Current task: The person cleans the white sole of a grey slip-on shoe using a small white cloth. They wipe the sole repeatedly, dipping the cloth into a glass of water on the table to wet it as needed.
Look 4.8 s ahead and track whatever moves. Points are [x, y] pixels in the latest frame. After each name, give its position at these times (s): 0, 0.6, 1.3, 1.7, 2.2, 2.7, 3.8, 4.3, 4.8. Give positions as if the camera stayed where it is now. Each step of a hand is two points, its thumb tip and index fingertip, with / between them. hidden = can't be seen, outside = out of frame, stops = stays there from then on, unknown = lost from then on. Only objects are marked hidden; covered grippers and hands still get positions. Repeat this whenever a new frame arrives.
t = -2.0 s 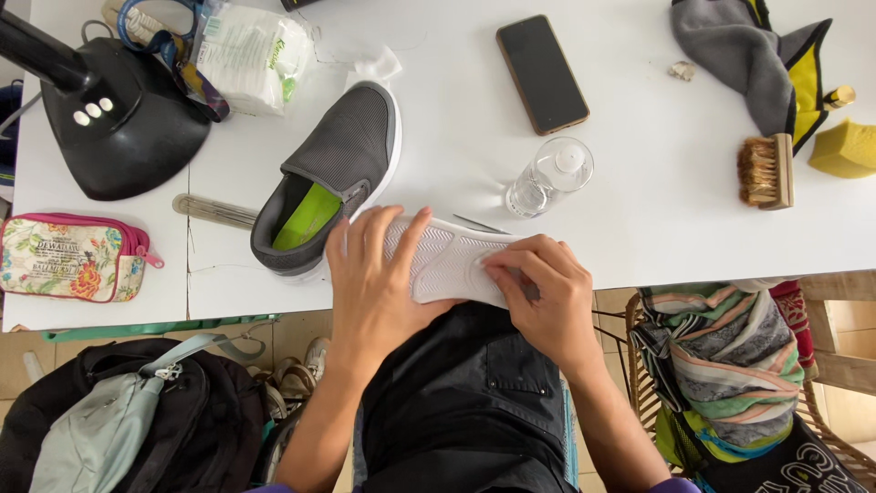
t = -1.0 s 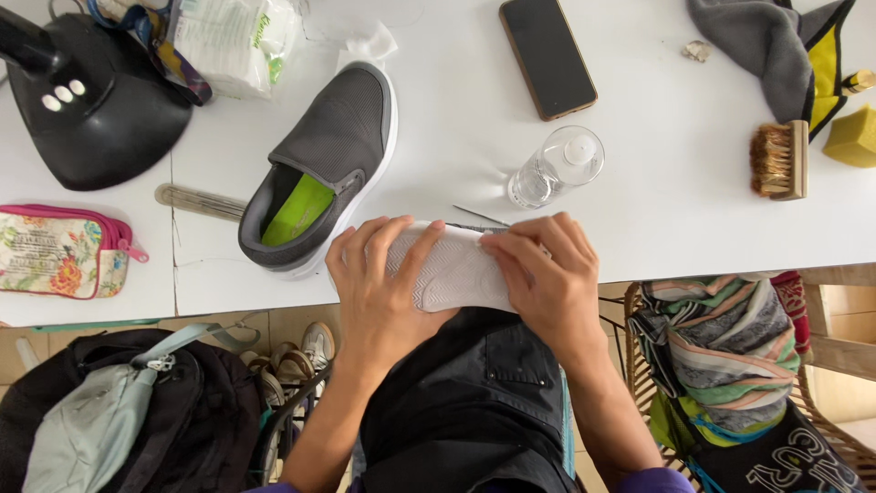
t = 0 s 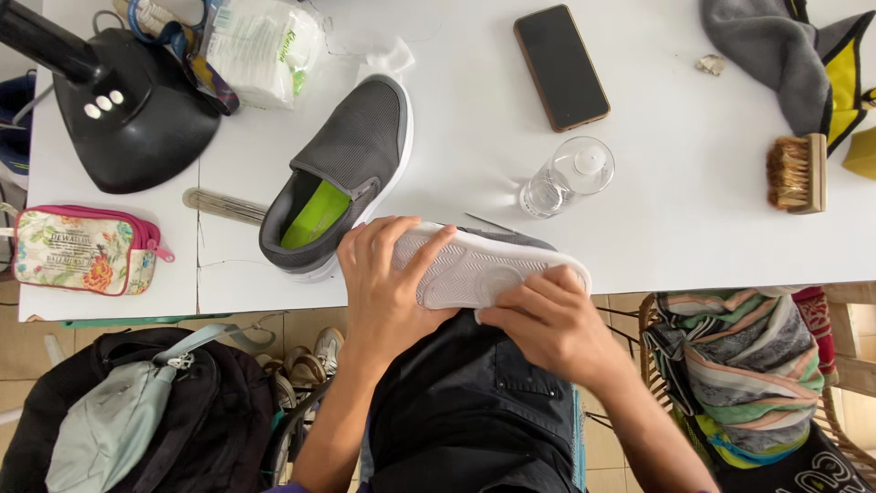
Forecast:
small white cloth wad: [479, 316] [544, 253] hidden hidden [536, 313] [541, 314] [579, 313] [498, 311] hidden
left hand: [460, 286]/[454, 227] [464, 284]/[458, 223] [532, 312]/[511, 233] [527, 302]/[511, 238] [524, 301]/[509, 237] [526, 300]/[514, 242] [522, 308]/[515, 237] [507, 301]/[516, 234] [487, 295]/[507, 233]
right hand: [487, 308]/[491, 321] [546, 260]/[543, 267] [540, 268]/[532, 274] [546, 288]/[536, 295] [543, 320]/[534, 322] [543, 326]/[537, 331] [572, 317]/[574, 319] [511, 311]/[508, 320] [479, 299]/[483, 311]

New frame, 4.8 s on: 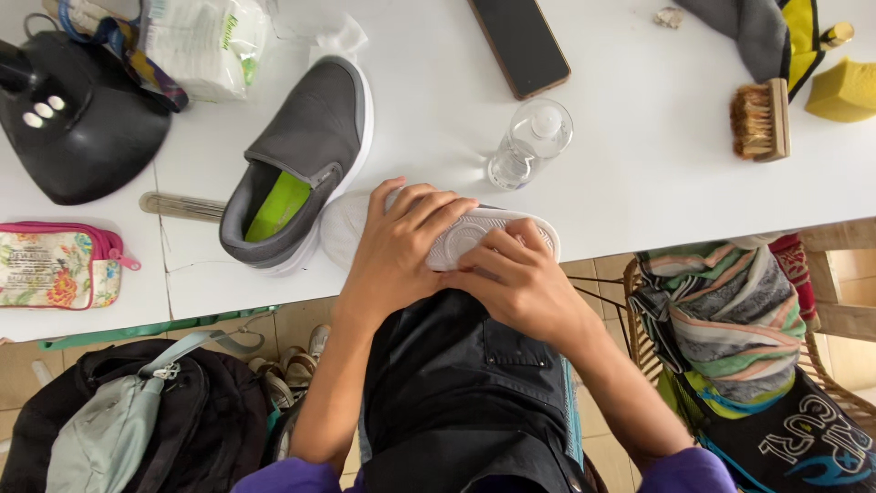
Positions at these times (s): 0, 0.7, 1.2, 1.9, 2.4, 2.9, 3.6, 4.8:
grey slip-on shoe with white sole: [438, 240] [438, 235] [409, 240] [439, 319] [440, 321] [441, 313] [430, 320] [424, 313]
small white cloth wad: hidden hidden [476, 277] [413, 371] [406, 341] [400, 339] [387, 321] [456, 275]
left hand: [463, 269]/[475, 203] [431, 283]/[411, 177] [322, 244]/[300, 218] [411, 253]/[418, 241] [384, 221]/[434, 233] [339, 235]/[444, 217] [320, 243]/[440, 214] [359, 279]/[391, 223]
right hand: [450, 272]/[456, 285] [486, 262]/[488, 266] [477, 284]/[478, 284] [428, 365]/[419, 367] [419, 335]/[417, 342] [399, 332]/[413, 340] [392, 310]/[393, 319] [453, 274]/[455, 274]

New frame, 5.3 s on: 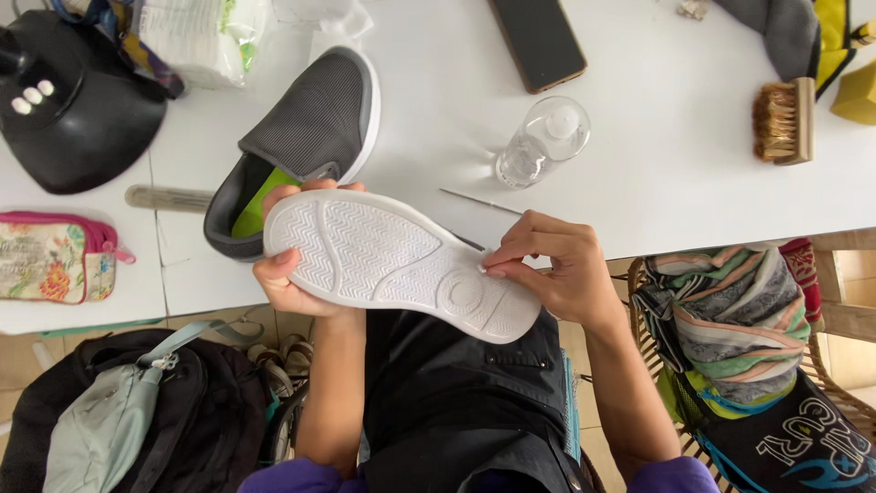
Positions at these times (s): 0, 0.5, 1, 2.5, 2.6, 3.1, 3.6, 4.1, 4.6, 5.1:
grey slip-on shoe with white sole: [400, 263] [398, 262] [401, 260] [450, 327] stops
small white cloth wad: [485, 266] [535, 296] [482, 332] [480, 265] [480, 262] [479, 261] [479, 279] [472, 270] [487, 268] [486, 265]
left hand: [289, 259]/[288, 193] [284, 260]/[278, 200] [285, 258]/[284, 200] [486, 294]/[473, 262] [477, 275]/[472, 266] [472, 273]/[464, 267] [474, 282]/[468, 277] [481, 301]/[467, 277] [479, 291]/[472, 278] [473, 278]/[466, 279]
right hand: [487, 266]/[488, 264] [534, 306]/[534, 304] [481, 332]/[480, 343] [488, 269]/[494, 268] [483, 269]/[492, 267] [477, 273]/[502, 247] [473, 285]/[476, 302] [474, 276]/[481, 273] [504, 262]/[503, 267] [498, 261]/[499, 269]

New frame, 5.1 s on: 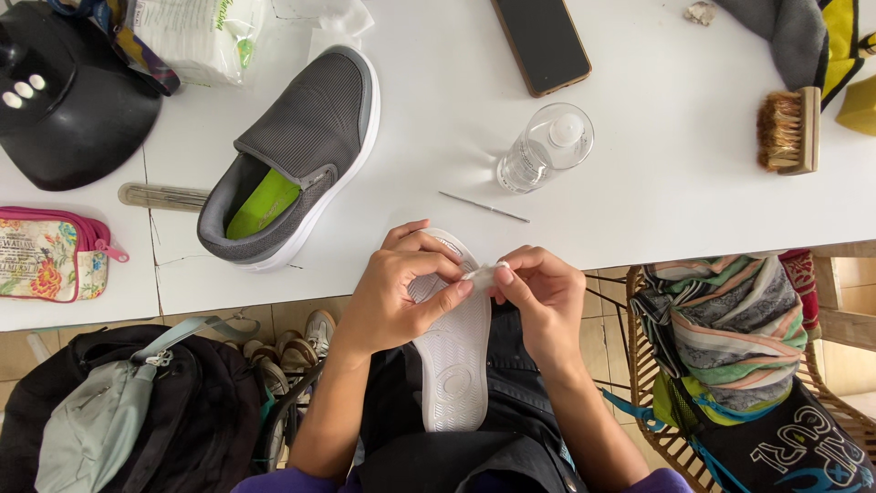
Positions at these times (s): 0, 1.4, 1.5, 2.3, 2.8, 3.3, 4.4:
small white cloth wad: [485, 274] [474, 267] [478, 271] [469, 219] [460, 195] [457, 200] [470, 247]
clear plastic bottle: [546, 148] [546, 148] [546, 148] [546, 148] [533, 194] [555, 183] [555, 156]
left hand: [471, 287]/[464, 287] [472, 270]/[484, 242] [487, 302]/[488, 263] [470, 209]/[469, 204] [472, 206]/[461, 184] [464, 207]/[460, 193] [478, 251]/[474, 237]
right hand: [497, 269]/[497, 278] [479, 273]/[480, 269] [476, 276]/[477, 273] [526, 184]/[644, 117] [524, 194]/[524, 160] [517, 189]/[472, 186] [532, 176]/[649, 137]

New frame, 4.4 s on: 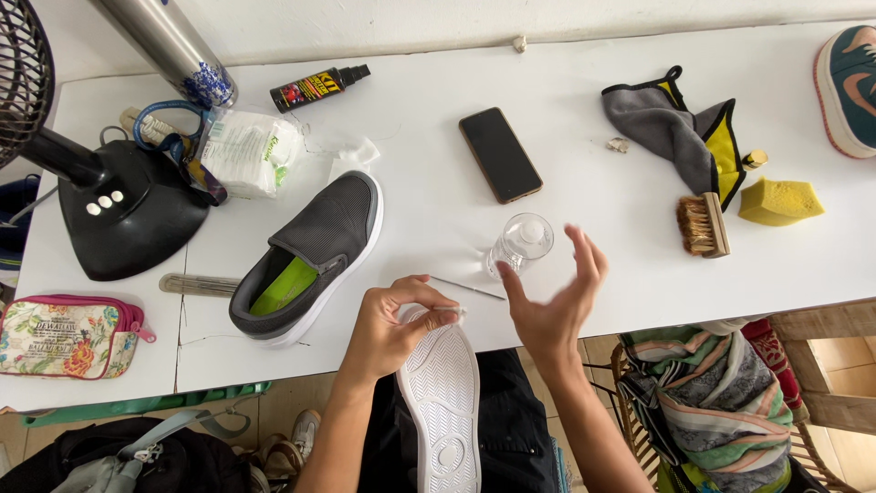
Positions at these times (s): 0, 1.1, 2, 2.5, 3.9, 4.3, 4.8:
small white cloth wad: [456, 315] [448, 317] [434, 321] [435, 312] [417, 367] [428, 356] [438, 349]
thin metal stick: [468, 288] [462, 306] [449, 327] [443, 324] hidden hidden hidden
left hand: [463, 319]/[459, 306] [440, 318]/[440, 312] [432, 331]/[431, 319] [433, 328]/[428, 318] [414, 296]/[449, 320] [415, 293]/[451, 315] [416, 295]/[454, 312]
right hand: [502, 259]/[581, 227] [440, 330]/[448, 310] [452, 326]/[444, 324] [429, 335]/[436, 311] [439, 365]/[427, 374] [463, 358]/[439, 364] [469, 349]/[446, 357]

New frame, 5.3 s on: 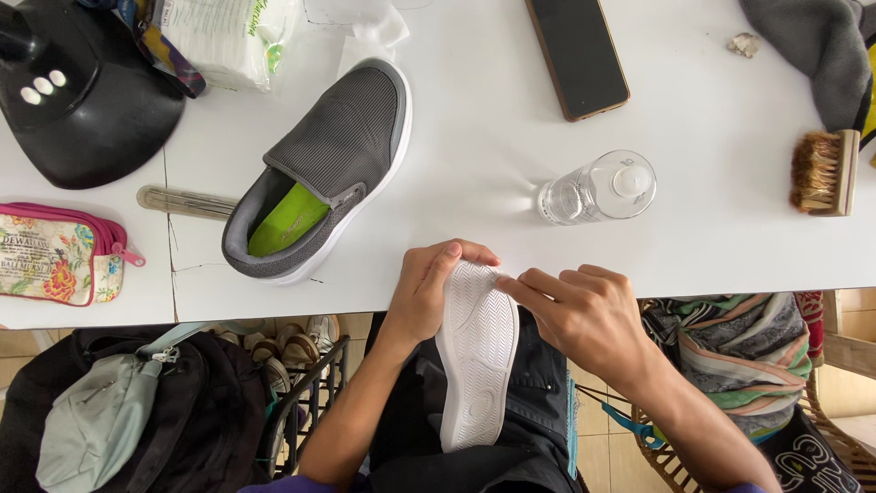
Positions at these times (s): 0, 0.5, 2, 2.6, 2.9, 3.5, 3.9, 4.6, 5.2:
small white cloth wad: [497, 279] [523, 271] [498, 262] [485, 256] [484, 255] [478, 256] [473, 257] [466, 260] [461, 262]
right hand: [536, 288]/[512, 290] [549, 280]/[532, 280] [518, 275]/[498, 265] [512, 264]/[496, 270] [511, 262]/[496, 270] [504, 258]/[493, 266] [499, 261]/[484, 267] [469, 291]/[446, 295] [485, 269]/[468, 263]

